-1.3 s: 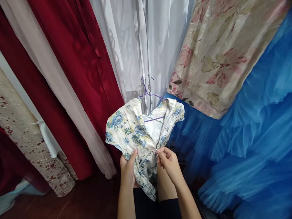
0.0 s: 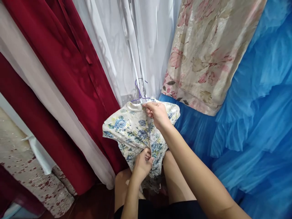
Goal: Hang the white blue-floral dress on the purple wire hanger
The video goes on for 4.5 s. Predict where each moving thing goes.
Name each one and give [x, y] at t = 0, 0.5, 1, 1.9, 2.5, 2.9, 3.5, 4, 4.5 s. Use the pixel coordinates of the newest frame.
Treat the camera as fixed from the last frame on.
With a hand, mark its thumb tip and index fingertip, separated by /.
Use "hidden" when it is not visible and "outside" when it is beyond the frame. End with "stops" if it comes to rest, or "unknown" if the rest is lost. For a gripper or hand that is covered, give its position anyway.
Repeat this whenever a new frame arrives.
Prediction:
white blue-floral dress: [141, 137] [147, 141] [145, 127] [167, 180] [171, 165] [158, 148] [148, 133] [152, 135] [147, 136]
purple wire hanger: [140, 100] [140, 100] [140, 100] [140, 100] [140, 100] [140, 100] [140, 100] [140, 100] [119, 107]
left hand: [153, 156]/[153, 155] [142, 109]/[143, 113] [98, 117]/[102, 121] [174, 157]/[179, 161] [152, 175]/[149, 174] [143, 142]/[143, 140] [112, 121]/[111, 120] [121, 109]/[122, 110] [120, 106]/[120, 111]
right hand: [145, 105]/[145, 108] [145, 113]/[148, 117] [154, 139]/[157, 142] [179, 153]/[164, 158] [183, 125]/[187, 129] [157, 103]/[159, 105] [156, 102]/[156, 105] [177, 98]/[172, 103] [169, 95]/[156, 106]

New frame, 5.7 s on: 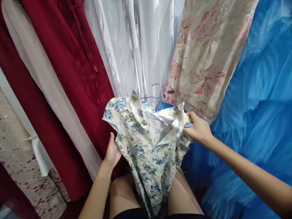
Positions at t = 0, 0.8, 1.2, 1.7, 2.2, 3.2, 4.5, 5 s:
white blue-floral dress: [148, 149] [148, 150] [152, 154] [152, 147] [149, 146] [152, 144] [172, 168] [172, 181]
purple wire hanger: [157, 107] [150, 112] stops
left hand: [115, 131]/[127, 130] [142, 165]/[139, 159] [140, 164]/[128, 162] [168, 169]/[168, 165] [160, 169]/[160, 172] [148, 111]/[149, 114] [151, 157]/[156, 164] [145, 175]/[160, 167]
right hand: [180, 124]/[184, 117] [153, 156]/[154, 165] [162, 163]/[167, 174] [165, 163]/[170, 174] [156, 157]/[162, 169] [154, 120]/[156, 125] [178, 161]/[171, 160] [165, 193]/[161, 184]

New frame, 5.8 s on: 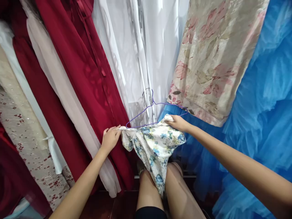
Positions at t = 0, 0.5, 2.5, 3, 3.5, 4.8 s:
white blue-floral dress: [154, 149] [155, 154] [161, 153] [161, 147] [164, 152] hidden
left hand: [121, 131]/[125, 131] [123, 126]/[126, 129] [143, 108]/[140, 115] [143, 107]/[142, 113] [129, 113]/[132, 114] unknown
right hand: [167, 123]/[165, 122] [175, 131]/[171, 130] [182, 119]/[184, 121] unknown

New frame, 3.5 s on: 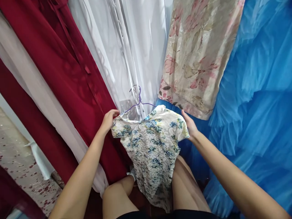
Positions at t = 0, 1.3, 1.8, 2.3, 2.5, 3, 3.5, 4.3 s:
white blue-floral dress: [153, 149] hidden hidden [139, 156] [137, 153] [140, 149] [139, 150] [136, 143]
purple wire hanger: [141, 109] hidden [134, 114] stops
right hand: [179, 109]/[166, 116] [187, 187]/[179, 181] [178, 183]/[172, 185] [151, 157]/[154, 161] [150, 149]/[153, 155] [160, 162]/[168, 170] [148, 140]/[152, 147] [136, 117]/[141, 122]

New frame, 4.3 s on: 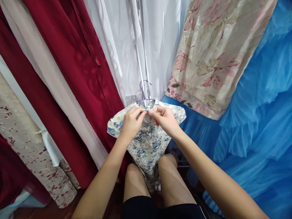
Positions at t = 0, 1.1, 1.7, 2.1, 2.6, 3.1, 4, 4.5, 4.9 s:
white blue-floral dress: [147, 137] [172, 171] [169, 174] [163, 139] [154, 135] [150, 140] [116, 181] [155, 142] [148, 145]
purple wire hanger: [145, 102] [145, 102] [145, 102] [145, 102] [145, 102] [145, 102] [122, 139] [157, 100] [147, 107]
left hand: [147, 113]/[149, 111] [171, 160]/[173, 161] [155, 178]/[152, 180] [141, 140]/[135, 143] [121, 134]/[118, 136] [122, 108]/[117, 105] [150, 111]/[150, 109] unknown

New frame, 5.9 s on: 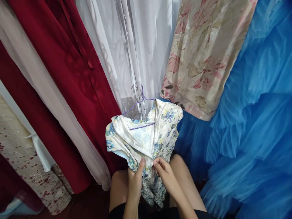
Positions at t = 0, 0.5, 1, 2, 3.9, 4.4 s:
white blue-floral dress: [146, 152] [142, 154] [147, 143] [145, 139] [177, 189] [155, 167]
left hand: [142, 159]/[137, 151] [127, 158]/[121, 155] [153, 172]/[152, 173] [145, 112]/[147, 114] [163, 199]/[161, 198] [121, 146]/[123, 146]
right hand: [152, 162]/[154, 169] [156, 165]/[157, 174] [149, 171]/[148, 180] [146, 117]/[145, 122] [190, 175]/[186, 175] [176, 147]/[168, 136]

